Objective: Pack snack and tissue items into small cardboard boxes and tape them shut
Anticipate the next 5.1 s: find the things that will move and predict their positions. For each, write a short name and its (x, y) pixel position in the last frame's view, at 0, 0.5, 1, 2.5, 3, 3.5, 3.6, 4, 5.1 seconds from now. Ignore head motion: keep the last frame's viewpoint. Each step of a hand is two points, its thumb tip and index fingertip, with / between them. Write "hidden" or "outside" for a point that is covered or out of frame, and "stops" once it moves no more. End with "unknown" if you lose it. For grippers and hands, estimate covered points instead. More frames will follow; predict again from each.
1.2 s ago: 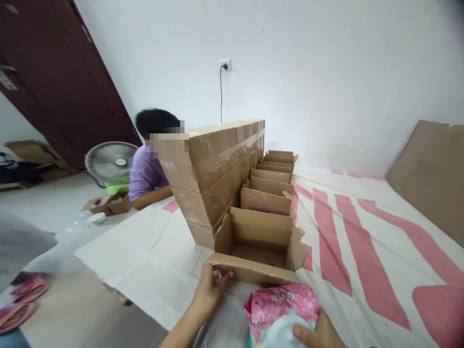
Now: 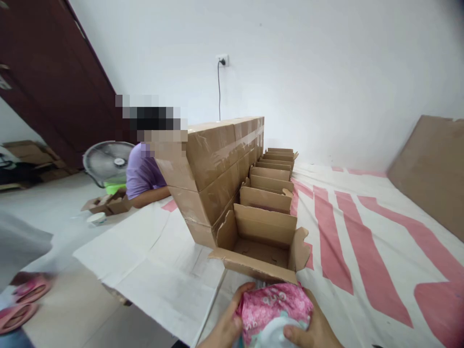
pink wet wipes pack: (276, 315) (254, 297) (244, 292) (261, 263) (267, 253) stops
small open cardboard box: (261, 246) (261, 246) (251, 238) (264, 222) (268, 215) (266, 214) (263, 213) stops
left hand: (245, 312)/(256, 287) (239, 315)/(243, 269) (228, 307)/(230, 267) (249, 268)/(247, 243) (256, 252)/(252, 232) (252, 255)/(237, 228) (251, 252)/(236, 227) (250, 251)/(235, 228) (172, 253)/(172, 236)
right hand: (289, 334)/(282, 289) (285, 317)/(285, 287) (278, 291)/(278, 264) unknown

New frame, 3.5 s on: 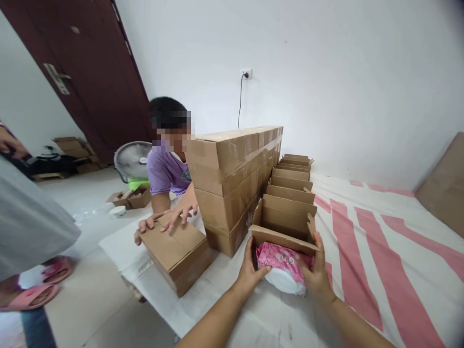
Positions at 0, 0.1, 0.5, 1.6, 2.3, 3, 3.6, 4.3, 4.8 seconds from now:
small cardboard box with taped flaps: (176, 253) (176, 253) (176, 253) (179, 251) (187, 259) (226, 318) outside outside outside
left hand: (269, 266)/(252, 236) (268, 263)/(251, 235) (266, 262)/(251, 235) (191, 254)/(191, 236) (187, 231)/(175, 227) (216, 281)/(211, 259) (284, 317)/(277, 284) (295, 318)/(285, 283) (298, 319)/(285, 284)

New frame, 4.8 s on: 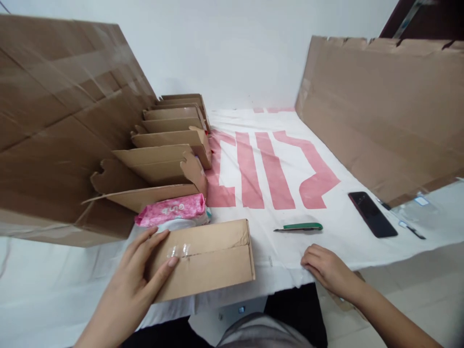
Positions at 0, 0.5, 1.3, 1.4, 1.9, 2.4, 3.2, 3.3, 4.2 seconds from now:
right hand: (305, 261)/(300, 268) (272, 262)/(266, 263) (322, 277)/(324, 282) (330, 291)/(331, 292) (300, 272)/(292, 267) (301, 270)/(295, 274) (309, 279)/(307, 290) (314, 282)/(310, 293) (302, 267)/(298, 268)

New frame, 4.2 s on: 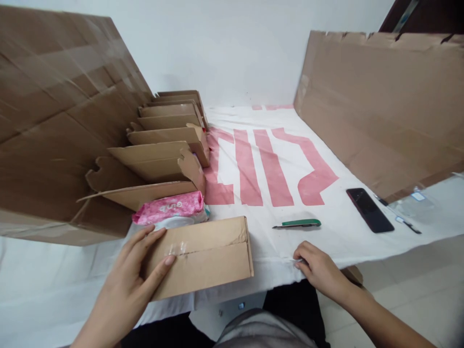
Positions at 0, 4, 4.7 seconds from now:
small cardboard box with taped flaps: (199, 256) (197, 267) (162, 276)
green utility knife: (299, 223) (299, 223) (195, 224)
left hand: (170, 253)/(165, 231) (147, 259)/(163, 240) (115, 284)/(150, 247)

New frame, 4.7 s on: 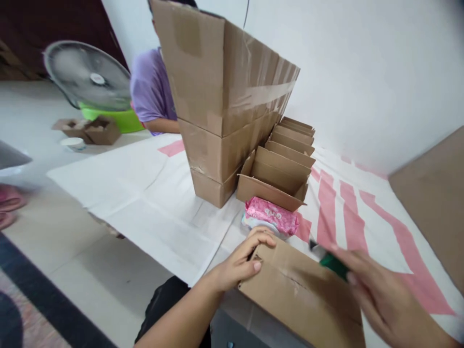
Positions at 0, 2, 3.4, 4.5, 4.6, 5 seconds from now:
green utility knife: (335, 264) hidden (379, 335) stops
left hand: (263, 268)/(275, 248) (263, 269)/(276, 247) (264, 252)/(272, 239) (262, 251)/(269, 238) (262, 250)/(269, 238) (265, 248)/(268, 236)

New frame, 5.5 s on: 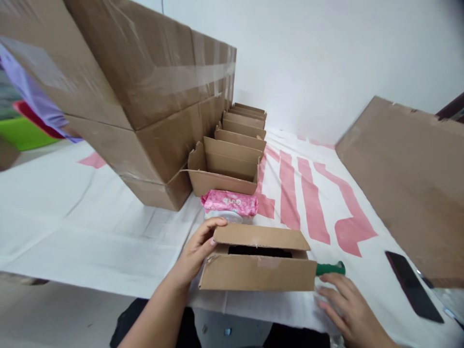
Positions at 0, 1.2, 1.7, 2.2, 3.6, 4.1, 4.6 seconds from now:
small cardboard box with taped flaps: (259, 258) (259, 264) (258, 267) (246, 273) (243, 255) (227, 239) (227, 239)
green and white snack packet: hidden (241, 278) (241, 278) hidden hidden (259, 177) (243, 132)
left hand: (217, 237)/(225, 225) (217, 247)/(223, 216) (211, 258)/(225, 218) (192, 310)/(220, 212) (210, 315)/(214, 221) (124, 291)/(163, 192) (251, 131)/(238, 120)
right hand: (324, 302)/(320, 293) (308, 305)/(294, 277) (291, 284)/(285, 262) (259, 291)/(235, 285) unknown

